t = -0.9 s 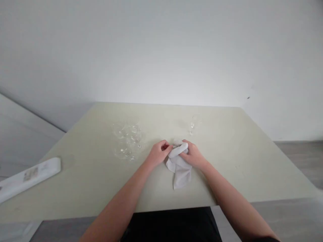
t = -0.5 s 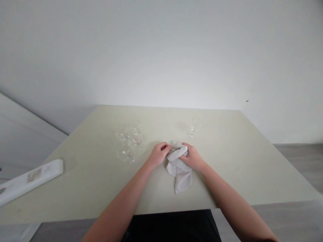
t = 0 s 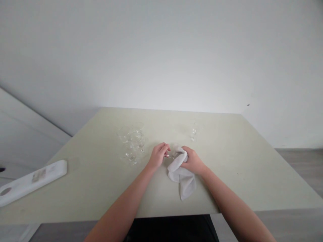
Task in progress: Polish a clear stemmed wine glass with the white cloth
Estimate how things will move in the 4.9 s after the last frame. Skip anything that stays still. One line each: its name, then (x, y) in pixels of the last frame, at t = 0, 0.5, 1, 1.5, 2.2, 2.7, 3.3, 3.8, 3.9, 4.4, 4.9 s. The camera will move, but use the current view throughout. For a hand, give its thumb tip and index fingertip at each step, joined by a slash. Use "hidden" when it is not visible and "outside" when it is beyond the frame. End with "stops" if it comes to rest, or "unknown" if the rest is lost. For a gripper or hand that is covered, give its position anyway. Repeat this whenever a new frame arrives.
white cloth: (181, 173) (182, 173) (182, 172) (183, 172) (183, 170) (181, 167) (182, 171) (185, 175) (185, 175) (183, 174) (180, 159)
left hand: (168, 145)/(170, 152) (163, 143)/(163, 152) (168, 148)/(166, 156) (167, 144)/(167, 151) (168, 145)/(166, 154) (163, 142)/(161, 151) (164, 144)/(163, 154) (164, 143)/(163, 153) (165, 143)/(164, 153) (164, 142)/(165, 152) (162, 142)/(163, 150)
right hand: (176, 163)/(179, 157) (175, 163)/(178, 152) (178, 155)/(178, 152) (178, 157)/(179, 149) (180, 152)/(180, 148) (185, 149)/(180, 145) (177, 161)/(177, 158) (177, 161)/(174, 159) (177, 159)/(175, 159) (177, 160)/(174, 155) (185, 153)/(180, 150)

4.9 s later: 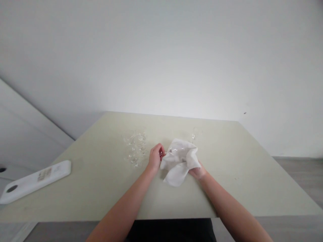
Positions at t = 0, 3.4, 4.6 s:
clear stemmed wine glass: (176, 152) (169, 151) (165, 150)
white cloth: (179, 162) (181, 170) (179, 172)
left hand: (163, 146)/(164, 153) (167, 153)/(171, 143) (164, 151)/(169, 141)
right hand: (184, 157)/(179, 154) (178, 160)/(175, 162) (172, 169)/(169, 164)

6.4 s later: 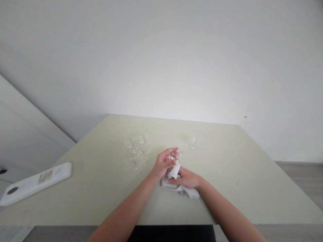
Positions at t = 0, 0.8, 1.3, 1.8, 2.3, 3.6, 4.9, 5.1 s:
clear stemmed wine glass: (174, 159) (178, 166) (177, 164) (175, 161) (175, 160) (176, 162) stops
left hand: (175, 162)/(177, 149) (184, 174)/(183, 156) (182, 168)/(182, 154) (179, 162)/(180, 152) (179, 160)/(180, 151) (181, 163)/(181, 155) stops
right hand: (170, 182)/(166, 175) (169, 186)/(167, 182) (170, 179)/(167, 181) stops

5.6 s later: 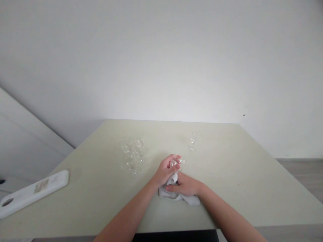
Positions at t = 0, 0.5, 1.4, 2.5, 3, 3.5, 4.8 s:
left hand: (179, 166)/(180, 162) (179, 164)/(181, 164) (180, 165)/(180, 162) (181, 168)/(183, 164) (182, 170)/(182, 164) (178, 164)/(181, 161) (169, 155)/(173, 152)
right hand: (167, 190)/(166, 186) (167, 190)/(165, 186) (167, 192)/(166, 188) (167, 194)/(166, 189) (168, 194)/(163, 187) (168, 188)/(167, 188) (170, 180)/(169, 180)

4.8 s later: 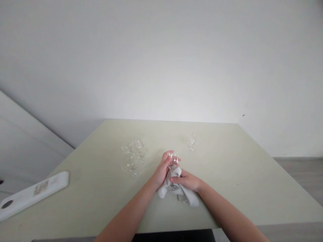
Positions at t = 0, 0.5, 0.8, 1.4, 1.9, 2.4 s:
clear stemmed wine glass: (174, 163) (173, 162) (174, 161) (163, 154) (166, 156) (167, 156)
white cloth: (178, 188) (177, 186) (182, 186) (173, 176) (177, 182) (177, 184)
left hand: (170, 156)/(173, 152) (167, 155)/(173, 152) (168, 157)/(174, 151) (165, 155)/(161, 145) (170, 160)/(162, 146) (169, 157)/(165, 146)
right hand: (171, 181)/(169, 181) (171, 176)/(170, 174) (174, 173)/(172, 173) (177, 163)/(172, 162) (173, 169)/(172, 168) (171, 171)/(170, 169)

